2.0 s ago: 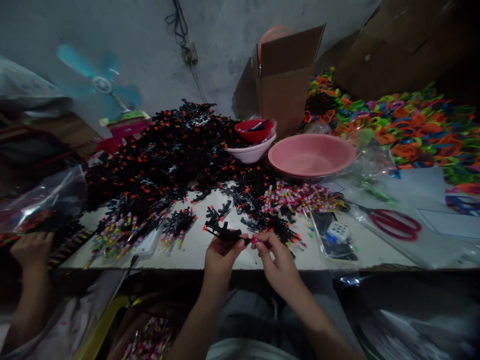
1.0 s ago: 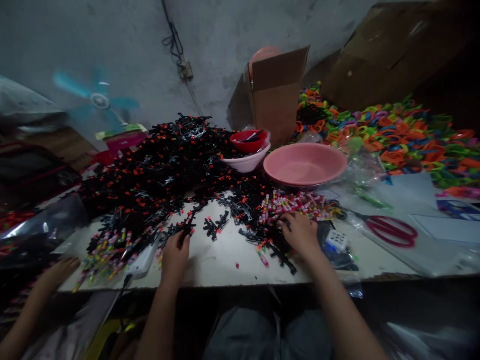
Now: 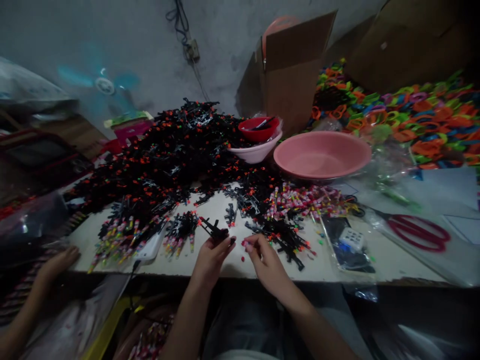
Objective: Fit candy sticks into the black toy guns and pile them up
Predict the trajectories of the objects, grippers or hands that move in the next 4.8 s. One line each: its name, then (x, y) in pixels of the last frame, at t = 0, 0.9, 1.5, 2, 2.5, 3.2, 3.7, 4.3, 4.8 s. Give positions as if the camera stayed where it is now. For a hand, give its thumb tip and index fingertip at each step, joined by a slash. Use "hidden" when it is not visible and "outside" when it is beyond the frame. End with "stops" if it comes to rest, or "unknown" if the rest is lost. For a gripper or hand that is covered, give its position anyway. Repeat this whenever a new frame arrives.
black toy gun: (215, 232) (224, 237) (224, 241) (229, 240) (183, 222) hidden hidden hidden hidden
candy stick: (245, 243) (253, 244) (254, 245) (255, 246) (190, 247) hidden hidden hidden hidden
black toy gun: (230, 214) (230, 214) (230, 214) (230, 214) (230, 214) (232, 220) (244, 237) (243, 243) (239, 243)
candy stick: hidden hidden hidden hidden hidden (270, 236) (278, 243) (273, 256) (272, 254)
left hand: (230, 238)/(225, 232) (246, 243)/(241, 237) (247, 245)/(242, 237) (249, 242)/(245, 238) (191, 227)/(187, 226) (228, 227)/(232, 214) (237, 235)/(243, 229) (263, 250)/(254, 237) (263, 251)/(256, 244)
right hand: (249, 245)/(246, 244) (259, 248)/(255, 250) (261, 249)/(258, 255) (254, 250)/(254, 251) (282, 213)/(276, 206) (276, 237)/(273, 235) (280, 247)/(275, 244) (268, 259)/(268, 254) (277, 255)/(271, 254)

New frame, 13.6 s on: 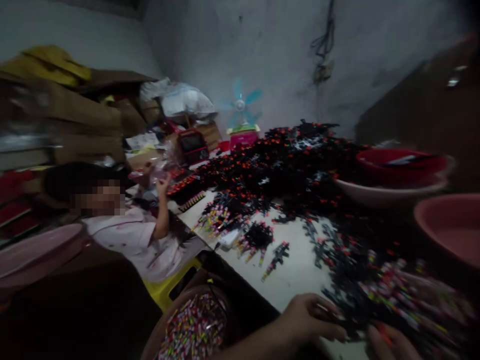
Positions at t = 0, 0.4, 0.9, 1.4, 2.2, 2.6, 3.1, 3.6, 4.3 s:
black toy gun: (334, 318) (329, 286) (335, 311) (318, 301) (319, 307) (311, 306) (283, 248) (290, 251) (279, 246)
candy stick: hidden hidden hidden outside (355, 349) (335, 337) hidden hidden (268, 265)
left hand: (344, 330)/(335, 311) (338, 308)/(325, 293) (353, 334)/(345, 318) (347, 330)/(337, 313) (349, 346)/(339, 326) (333, 324)/(338, 326) (279, 258)/(274, 256) (284, 260)/(287, 251) (323, 290)/(331, 284)

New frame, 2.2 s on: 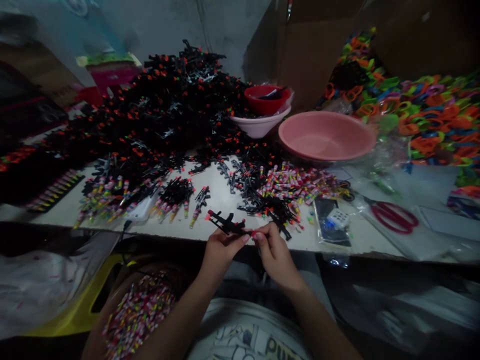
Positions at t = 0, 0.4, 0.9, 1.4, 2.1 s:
black toy gun: (228, 224) (225, 227) (200, 197) (207, 197) (197, 198)
candy stick: (254, 235) (246, 236) hidden hidden (191, 218)
left hand: (250, 235)/(245, 227) (241, 229)/(246, 228) (200, 208)/(196, 208) (205, 207)/(206, 199) (237, 213)/(241, 206)
right hand: (257, 235)/(255, 237) (247, 238)/(248, 240) (270, 221)/(270, 216) (266, 220)/(263, 215) (279, 194)/(277, 193)

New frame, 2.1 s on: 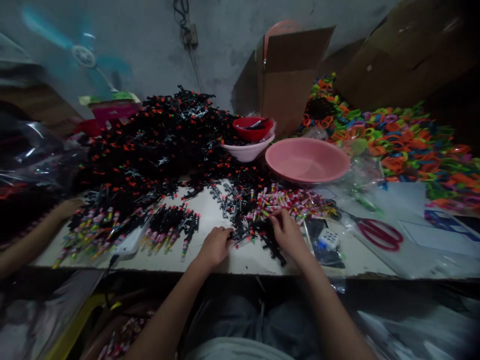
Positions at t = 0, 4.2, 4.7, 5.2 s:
right hand: (271, 218)/(269, 218) (243, 144)/(246, 144) (239, 148)/(242, 148) (252, 188)/(247, 190)

